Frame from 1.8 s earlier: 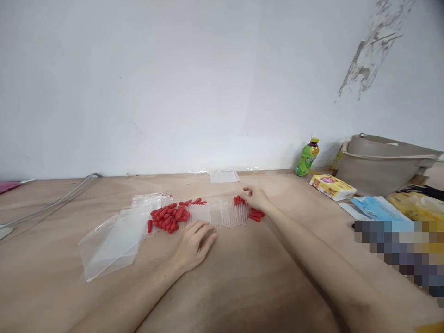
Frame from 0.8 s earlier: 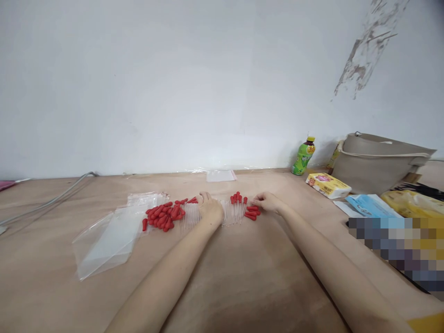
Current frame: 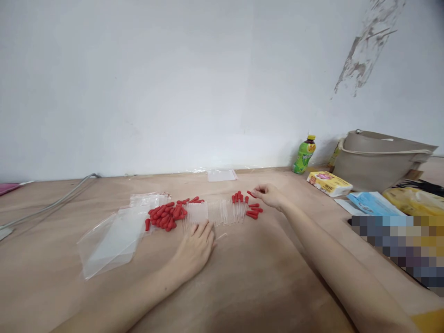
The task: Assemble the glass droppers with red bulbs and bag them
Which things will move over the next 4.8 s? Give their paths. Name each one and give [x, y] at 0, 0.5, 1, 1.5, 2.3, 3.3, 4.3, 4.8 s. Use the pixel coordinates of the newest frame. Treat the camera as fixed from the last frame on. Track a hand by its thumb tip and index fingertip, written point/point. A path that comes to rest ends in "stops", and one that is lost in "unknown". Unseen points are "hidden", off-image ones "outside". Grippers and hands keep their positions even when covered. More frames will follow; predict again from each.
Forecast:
red rubber bulb: [253, 194] [236, 217] [231, 229] [231, 228] [233, 225] [235, 214] [229, 199] [229, 199]
clear glass tube: [218, 239] [219, 237] [216, 232] [217, 231] [219, 228] [224, 221] [231, 211] [231, 211]
left hand: [214, 239]/[213, 236] [216, 235]/[215, 240] [213, 232]/[214, 236] [214, 234]/[220, 233] [215, 232]/[220, 227] [220, 234]/[224, 226] [214, 230]/[216, 225] [219, 209]/[217, 210]
right hand: [249, 193]/[251, 197] [236, 221]/[230, 217] [230, 234]/[227, 231] [228, 231]/[225, 233] [231, 229]/[229, 228] [229, 218]/[228, 212] [236, 189]/[237, 188] [255, 202]/[254, 204]

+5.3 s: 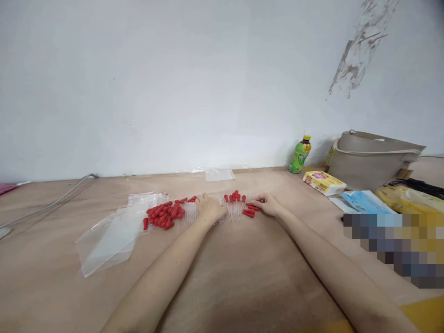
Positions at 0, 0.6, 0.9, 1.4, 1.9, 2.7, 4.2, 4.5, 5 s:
red rubber bulb: [252, 204] [248, 191] [226, 215] [223, 223] [227, 222] [227, 226] [227, 210] [238, 180] [239, 195]
clear glass tube: [212, 209] [214, 204] [209, 221] [212, 224] [215, 225] [215, 228] [218, 219] [236, 195] [238, 209]
left hand: [224, 204]/[214, 205] [213, 205]/[212, 207] [200, 224]/[203, 225] [205, 229]/[207, 229] [208, 230]/[213, 229] [202, 231]/[214, 227] [209, 233]/[214, 222] [208, 231]/[213, 224] [208, 230]/[212, 232]
right hand: [251, 203]/[253, 205] [251, 192]/[251, 187] [230, 219]/[224, 217] [228, 228]/[224, 226] [225, 226]/[224, 227] [226, 229]/[225, 231] [220, 213]/[222, 205] [234, 182]/[235, 183] [239, 189]/[240, 192]

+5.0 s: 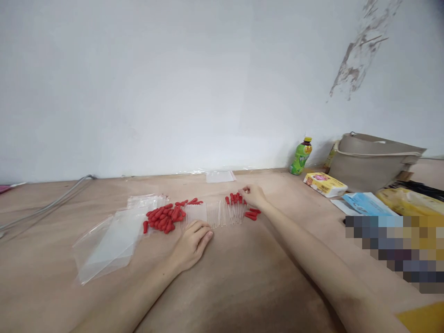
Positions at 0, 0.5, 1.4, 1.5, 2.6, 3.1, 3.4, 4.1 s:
red rubber bulb: [255, 211] [255, 209] [241, 206] [234, 219] [232, 228] [231, 234] [231, 233] [228, 234]
clear glass tube: hidden [213, 212] [214, 221] [216, 226] [219, 230] [220, 234] stops
left hand: [210, 234]/[214, 236] [221, 207]/[216, 208] [207, 227]/[211, 226] [208, 231]/[214, 228] [211, 235]/[220, 229] [211, 239]/[222, 234] stops
right hand: [240, 191]/[242, 194] [253, 212]/[257, 212] [241, 209]/[236, 207] [235, 223]/[230, 221] [230, 231]/[226, 230] [233, 236]/[227, 235] [232, 237]/[225, 235] [226, 238]/[221, 235]

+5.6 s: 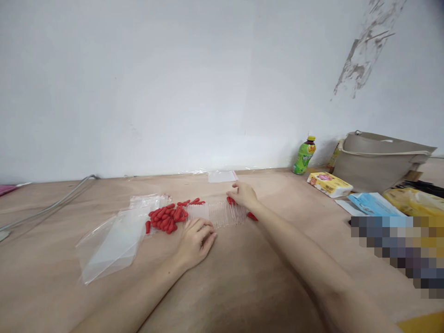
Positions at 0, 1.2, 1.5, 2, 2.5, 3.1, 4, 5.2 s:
red rubber bulb: hidden [256, 209] [257, 203] [228, 225] [229, 226] [231, 231] [235, 228] [244, 203]
clear glass tube: hidden [215, 208] [213, 222] [214, 227] [218, 226] [221, 230] [222, 231] [226, 216]
left hand: [215, 233]/[214, 235] [223, 202]/[218, 206] [208, 226]/[206, 229] [208, 230]/[214, 228] [211, 230]/[218, 226] [213, 236]/[223, 228] [214, 234]/[218, 230] [213, 233]/[216, 225]
right hand: [229, 192]/[231, 188] [251, 209]/[254, 213] [253, 202]/[256, 207] [230, 226]/[224, 228] [226, 232]/[223, 229] [229, 233]/[226, 233] [231, 233]/[231, 232] [239, 204]/[240, 201]

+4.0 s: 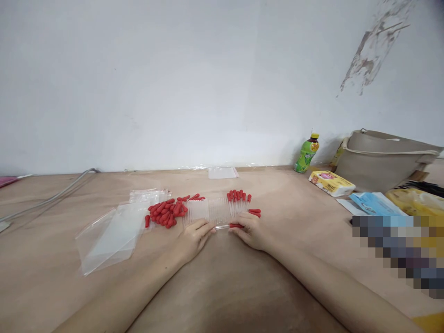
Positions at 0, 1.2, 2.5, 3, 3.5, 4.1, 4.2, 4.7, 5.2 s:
red rubber bulb: [234, 225] [244, 200] hidden hidden hidden hidden hidden hidden hidden
clear glass tube: [221, 227] [225, 212] hidden hidden hidden hidden hidden hidden hidden
red rubber bulb: [255, 211] [255, 211] [255, 211] [258, 211] [261, 203] [261, 196] [261, 196] [228, 224] [228, 227]
clear glass tube: hidden hidden hidden hidden hidden [210, 208] [212, 207] [214, 225] [216, 228]
left hand: [213, 230]/[217, 226] [212, 229]/[216, 221] [207, 205]/[199, 205] [208, 204]/[199, 203] [211, 203]/[200, 201] [213, 202]/[207, 203] [213, 201]/[209, 202] [205, 230]/[211, 226] [205, 233]/[215, 228]
right hand: [231, 229]/[230, 229] [239, 200]/[240, 197] [249, 209]/[258, 213] [250, 212]/[258, 216] [251, 208]/[258, 212] [254, 197]/[255, 197] [253, 195]/[253, 195] [227, 228]/[226, 227] [226, 231]/[222, 230]

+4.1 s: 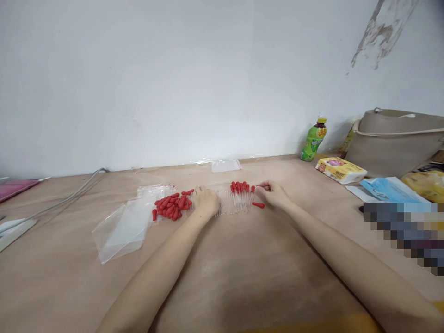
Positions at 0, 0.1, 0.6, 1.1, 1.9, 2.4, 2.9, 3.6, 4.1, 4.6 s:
red rubber bulb: [263, 187] [263, 187] [230, 215] [230, 218] [230, 224] [228, 221] [258, 175] [261, 185] [258, 187] [258, 187]
clear glass tube: [214, 201] [215, 199] [216, 216] [219, 220] [220, 224] [219, 222] [259, 192] [263, 197] hidden hidden
left hand: [216, 195]/[210, 196] [216, 193]/[212, 195] [208, 221]/[214, 218] [208, 224]/[218, 219] [208, 227]/[222, 222] [212, 226]/[222, 221] [208, 217]/[212, 207] [212, 220]/[216, 216] [213, 221]/[215, 220] [214, 220]/[216, 220]
right hand: [257, 188]/[258, 188] [256, 186]/[255, 186] [230, 219]/[228, 218] [228, 222]/[225, 221] [228, 228]/[226, 228] [226, 225]/[221, 224] [254, 170]/[252, 172] [258, 186]/[261, 183] [252, 194]/[262, 199] [252, 188]/[258, 193]

